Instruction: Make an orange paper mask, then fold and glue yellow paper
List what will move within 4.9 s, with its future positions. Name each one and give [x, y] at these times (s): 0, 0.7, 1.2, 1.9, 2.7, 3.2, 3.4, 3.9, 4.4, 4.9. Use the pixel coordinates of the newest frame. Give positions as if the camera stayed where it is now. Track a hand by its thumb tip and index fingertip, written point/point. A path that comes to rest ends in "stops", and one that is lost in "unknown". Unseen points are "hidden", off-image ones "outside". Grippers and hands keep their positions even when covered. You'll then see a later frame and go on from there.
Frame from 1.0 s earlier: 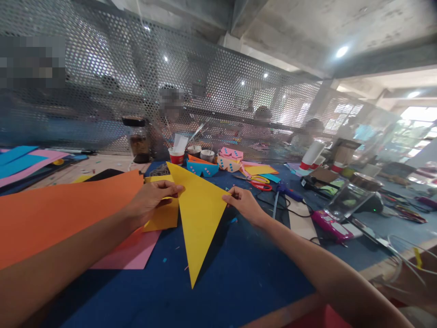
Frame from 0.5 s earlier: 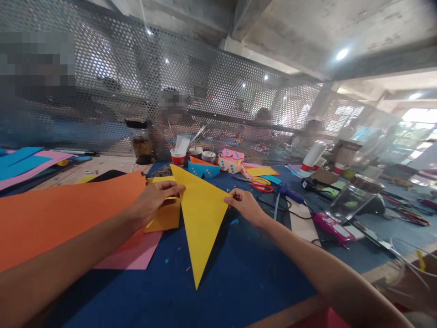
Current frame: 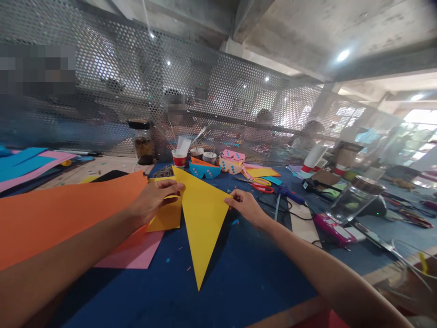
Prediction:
yellow folded paper triangle: [202, 210] [203, 213] [203, 213] [205, 211] [201, 217] [202, 218] [201, 220] [201, 219] [203, 216] [204, 216]
left hand: [185, 184]/[181, 186] [183, 183]/[178, 182] [182, 181]/[178, 181] [169, 168]/[171, 176] [176, 177]/[171, 180] [173, 177]/[170, 180] [170, 179]/[166, 182] [171, 177]/[167, 178] [176, 176]/[173, 180] [178, 179]/[174, 181]

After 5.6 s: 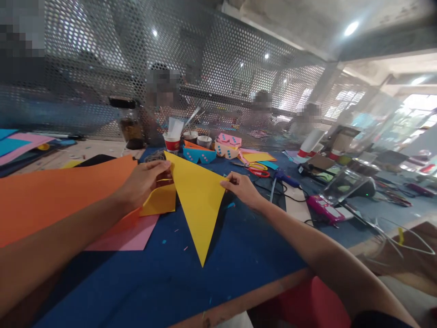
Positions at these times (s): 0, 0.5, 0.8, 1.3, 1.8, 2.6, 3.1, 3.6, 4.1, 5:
yellow folded paper triangle: [198, 193] [201, 190] [203, 187] [202, 185] [197, 235] [193, 252] [197, 255] [198, 255] [199, 253] [199, 250]
left hand: [174, 162]/[173, 167] [187, 177]/[183, 179] [192, 183]/[188, 189] [195, 188]/[186, 190] [195, 218]/[194, 219] [196, 207]/[199, 211] [197, 217]/[201, 223] [196, 219]/[203, 222] [197, 218]/[205, 219] [201, 218]/[206, 218]
right hand: [219, 182]/[226, 186] [220, 179]/[227, 182] [222, 176]/[228, 181] [223, 177]/[229, 182] [221, 181]/[219, 180] [213, 207]/[212, 209] [212, 210]/[210, 210] [213, 210]/[211, 208] [220, 207]/[214, 206] [233, 205]/[221, 203]

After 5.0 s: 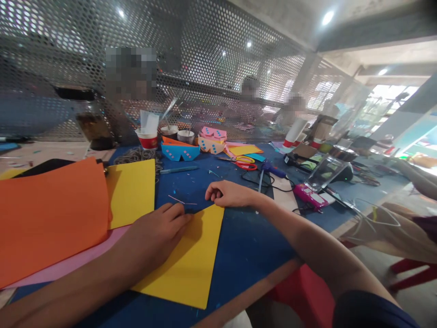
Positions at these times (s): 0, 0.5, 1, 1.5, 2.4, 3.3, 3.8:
left hand: [185, 222]/[191, 221] [183, 222]/[192, 219] [182, 223]/[193, 219] [186, 219]/[195, 216] [177, 223]/[187, 223] [145, 234]/[163, 236] [129, 238]/[149, 242]
right hand: [220, 203]/[207, 202] [227, 198]/[214, 200] [226, 193]/[214, 195] [205, 207]/[205, 201] stops

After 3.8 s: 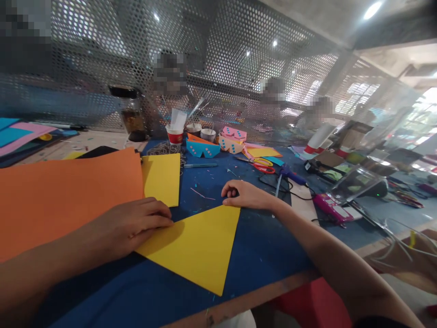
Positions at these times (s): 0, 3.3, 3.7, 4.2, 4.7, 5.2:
yellow folded paper triangle: [198, 244] [195, 244] [198, 247] [197, 244] [195, 243] [198, 233]
left hand: [158, 220]/[173, 227] [133, 224]/[128, 233] [172, 229]/[187, 224] [175, 228]/[189, 224] [174, 227]/[184, 217] [175, 215]/[175, 216]
right hand: [224, 204]/[223, 199] [224, 203]/[224, 199] [214, 205]/[215, 202] [226, 206]/[220, 206] [222, 215]/[226, 206] [225, 194]/[225, 194]

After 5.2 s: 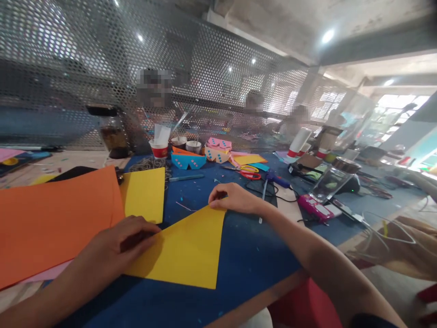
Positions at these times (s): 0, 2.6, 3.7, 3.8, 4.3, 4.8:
yellow folded paper triangle: [184, 250] [189, 241] [177, 211] [186, 215] [190, 226] [185, 224]
left hand: [159, 234]/[159, 235] [153, 232]/[164, 234] [153, 235]/[146, 253] [154, 250]/[146, 261] [167, 249]/[177, 237] unknown
right hand: [211, 205]/[211, 205] [198, 209]/[194, 207] [200, 211]/[194, 186] [206, 208]/[199, 188] [208, 208]/[197, 196] [204, 246]/[197, 234]

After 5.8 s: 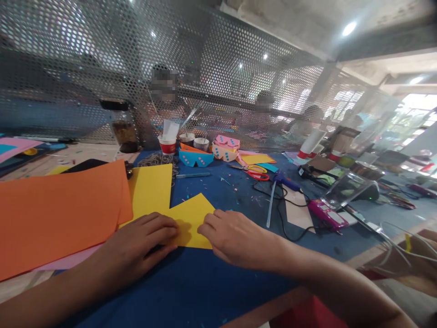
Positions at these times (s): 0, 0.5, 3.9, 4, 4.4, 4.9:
left hand: [174, 243]/[182, 237] [172, 241]/[177, 239] [162, 237]/[142, 248] [163, 236]/[142, 249] [161, 236]/[140, 249] [161, 237]/[146, 248]
right hand: [212, 241]/[208, 239] [198, 245]/[202, 241] [233, 235]/[237, 237] [233, 235]/[237, 237] [237, 235]/[240, 237] [215, 250]/[220, 241]

